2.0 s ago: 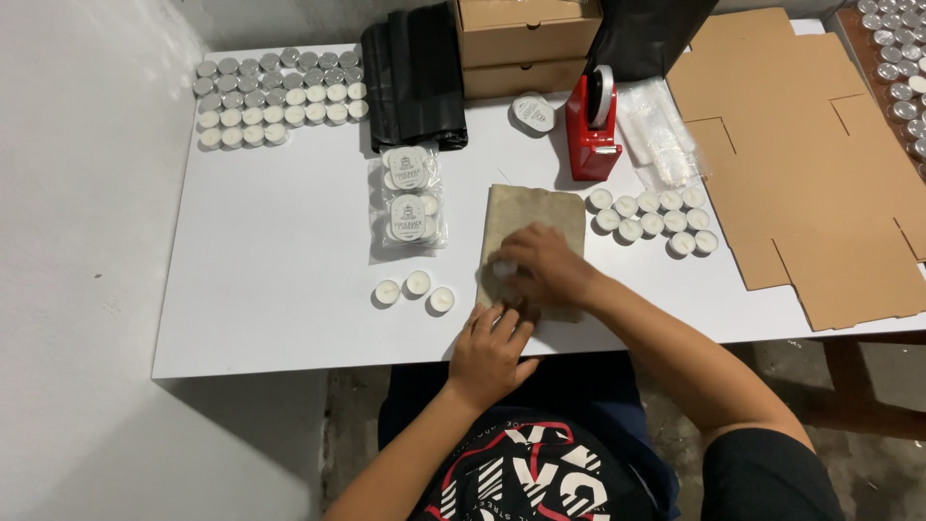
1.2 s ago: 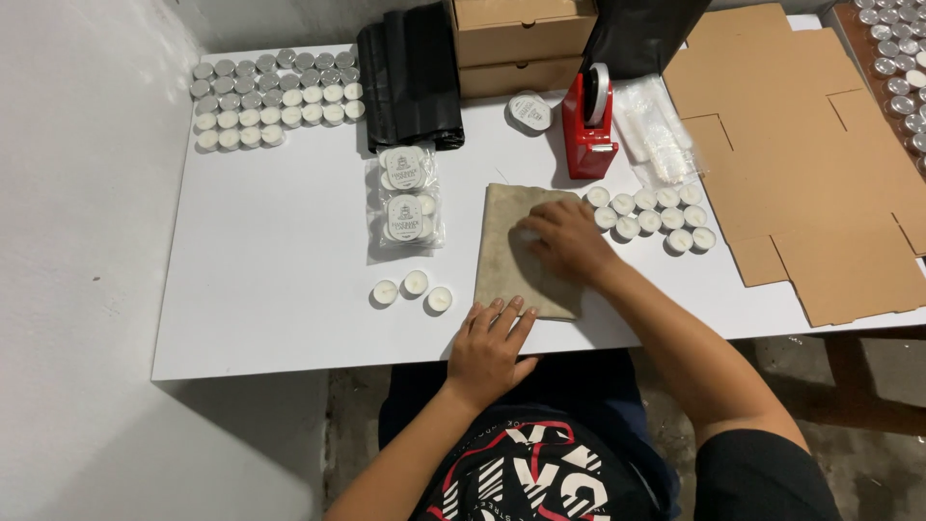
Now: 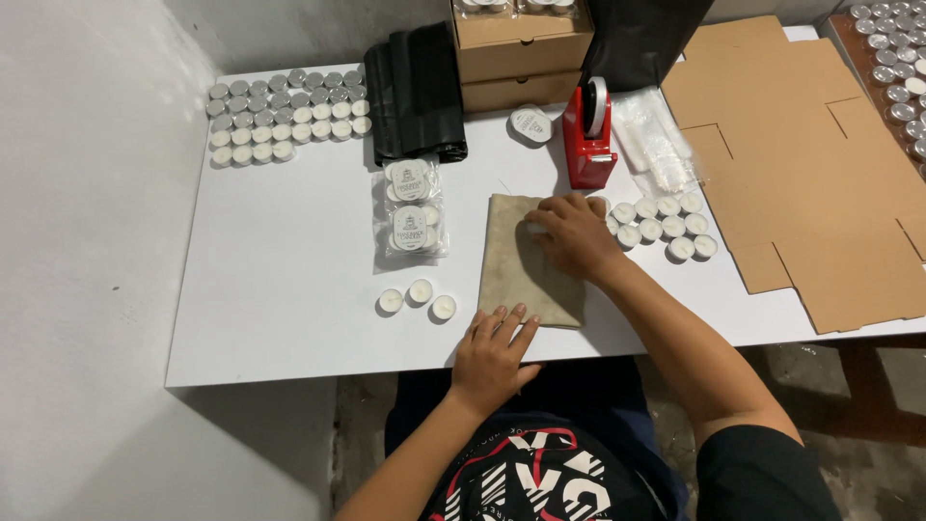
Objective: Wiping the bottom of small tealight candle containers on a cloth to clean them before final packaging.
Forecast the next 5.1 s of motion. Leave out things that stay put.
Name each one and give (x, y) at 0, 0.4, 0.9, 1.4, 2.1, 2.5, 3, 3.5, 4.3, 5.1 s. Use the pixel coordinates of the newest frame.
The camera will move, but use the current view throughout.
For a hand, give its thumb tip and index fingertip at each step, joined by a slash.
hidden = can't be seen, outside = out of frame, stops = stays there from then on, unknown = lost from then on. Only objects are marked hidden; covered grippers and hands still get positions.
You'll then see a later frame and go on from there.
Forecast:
white tealight candle: (535, 227) (527, 262) (532, 262) (539, 269) (537, 264) (549, 222) (532, 219) (515, 229) (499, 238) (494, 275)
right hand: (537, 239)/(530, 219) (532, 272)/(521, 253) (537, 273)/(527, 255) (544, 279)/(534, 259) (540, 274)/(530, 258) (550, 232)/(544, 216) (538, 227)/(527, 213) (518, 240)/(510, 225) (501, 251)/(491, 231) (496, 290)/(482, 271)

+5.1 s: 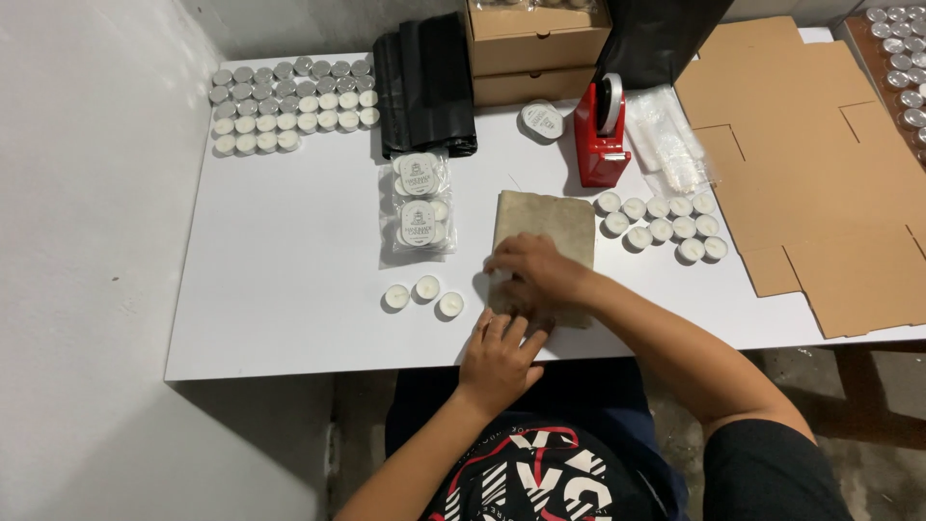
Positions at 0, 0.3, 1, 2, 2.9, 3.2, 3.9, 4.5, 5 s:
white tealight candle: (501, 274) (529, 205) (522, 253) (527, 245) (526, 247) (526, 244) (522, 265) (520, 271) (523, 257)
right hand: (503, 288)/(489, 269) (529, 217)/(523, 199) (522, 267)/(523, 240) (527, 256)/(521, 232) (527, 260)/(525, 232) (523, 260)/(525, 231) (516, 275)/(516, 252) (516, 281)/(517, 257) (519, 269)/(521, 246)

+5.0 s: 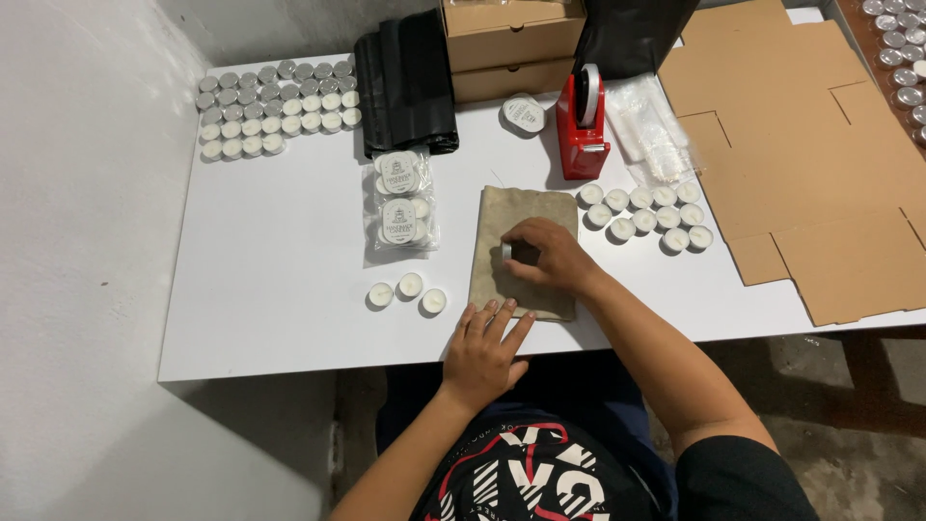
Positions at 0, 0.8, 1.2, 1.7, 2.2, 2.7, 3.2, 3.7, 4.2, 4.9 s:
white tealight candle: (506, 252) (506, 244) (506, 261) (506, 254) (507, 241) (573, 241) (650, 244) stops
white tealight candle: (433, 301) (433, 301) (433, 301) (433, 301) (433, 301) (433, 301) (433, 301) (433, 301) (449, 292) (520, 291)
left hand: (528, 354)/(533, 313) (528, 355)/(533, 313) (526, 355)/(533, 314) (528, 355)/(533, 313) (527, 356)/(533, 314) (527, 356)/(532, 315) (527, 353)/(533, 312) (437, 313)/(427, 291) (453, 304)/(449, 290) (528, 340)/(514, 315)
right hand: (503, 264)/(504, 241) (507, 252)/(500, 230) (500, 273)/(501, 249) (502, 266)/(502, 242) (504, 255)/(503, 229) (570, 255)/(575, 226) (654, 252)/(657, 246) (638, 252)/(648, 244) (640, 254)/(646, 245) (525, 304)/(518, 280)

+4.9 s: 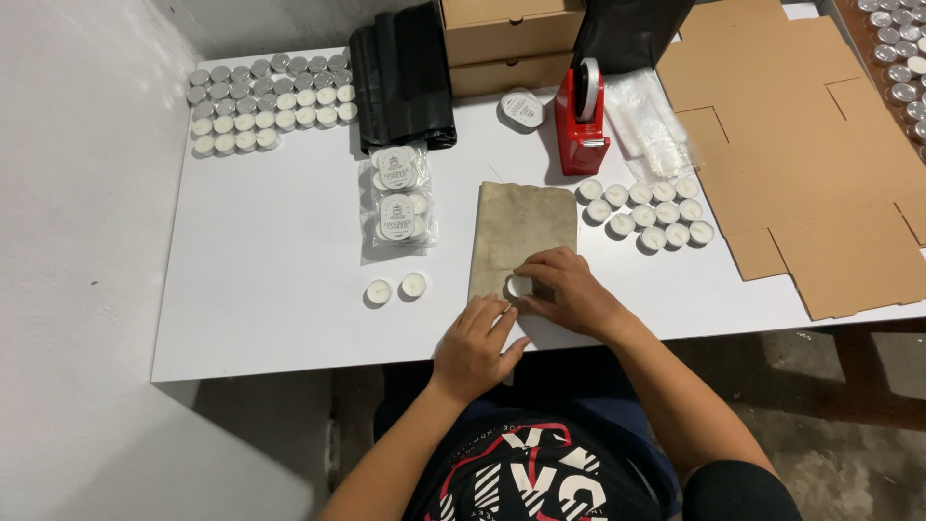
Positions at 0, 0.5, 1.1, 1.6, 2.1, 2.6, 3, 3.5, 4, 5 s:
white tealight candle: (519, 285) (517, 256) (506, 230) (493, 240) (488, 263) (492, 253) (507, 210) (499, 220) (506, 253) (523, 266)
left hand: (528, 335)/(514, 310) (535, 345)/(516, 311) stops
right hand: (525, 299)/(517, 274) (520, 271)/(512, 245) (508, 248)/(502, 223) (486, 250)/(487, 231) (479, 275)/(479, 253) (489, 267)/(486, 240) (504, 227)/(504, 204) (499, 237)/(496, 212) (510, 268)/(499, 244) (524, 281)/(511, 256)

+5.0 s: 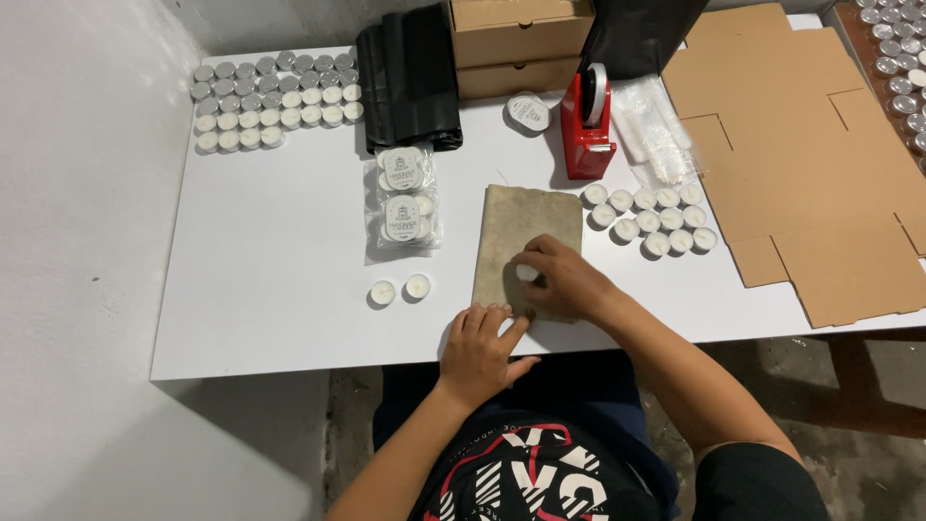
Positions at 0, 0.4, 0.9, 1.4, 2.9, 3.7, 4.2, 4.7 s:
white tealight candle: (527, 271) (520, 278) (518, 267) (519, 253) (515, 249) (514, 259) (515, 255) (513, 251)
right hand: (528, 285)/(514, 260) (522, 294)/(510, 265) (518, 280)/(509, 253) (515, 268)/(521, 241) (511, 262)/(514, 233) (506, 269)/(509, 248) (508, 265)/(514, 241) (510, 263)/(510, 237)

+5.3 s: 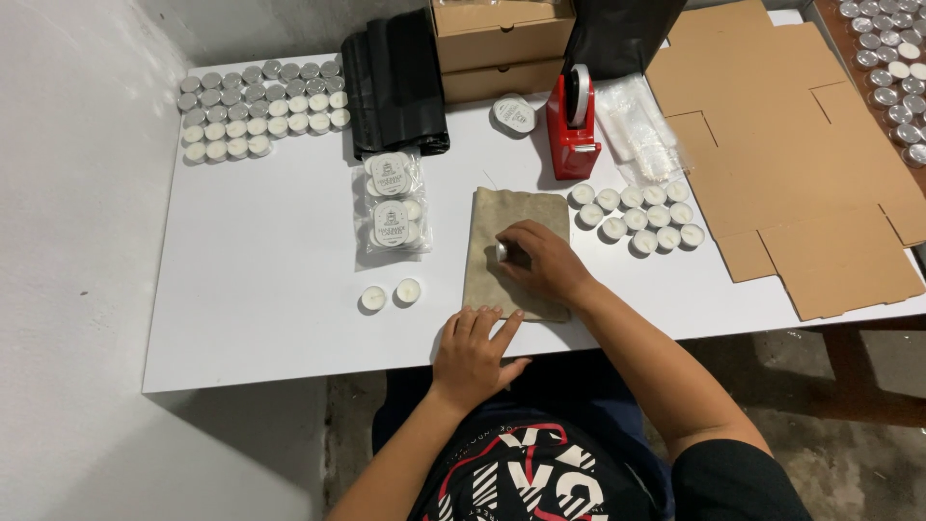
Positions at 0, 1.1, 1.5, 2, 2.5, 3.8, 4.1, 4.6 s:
white tealight candle: (502, 252) (505, 270) (599, 265) (618, 244) stops
white tealight candle: (407, 291) (407, 291) (407, 291) (407, 291) (407, 291) (499, 290) (503, 275) (501, 253)
left hand: (523, 360)/(520, 313) (523, 358)/(516, 318) (523, 359)/(518, 316) (526, 359)/(520, 315) (480, 329)/(471, 307) (526, 358)/(502, 329) (529, 356)/(506, 320) (527, 355)/(508, 318)
right hand: (502, 266)/(500, 237) (503, 283)/(499, 257) (595, 274)/(611, 254) (621, 259)/(623, 247) (610, 265)/(610, 264) (502, 307)/(493, 281) (501, 289)/(493, 267) (502, 266)/(495, 245)

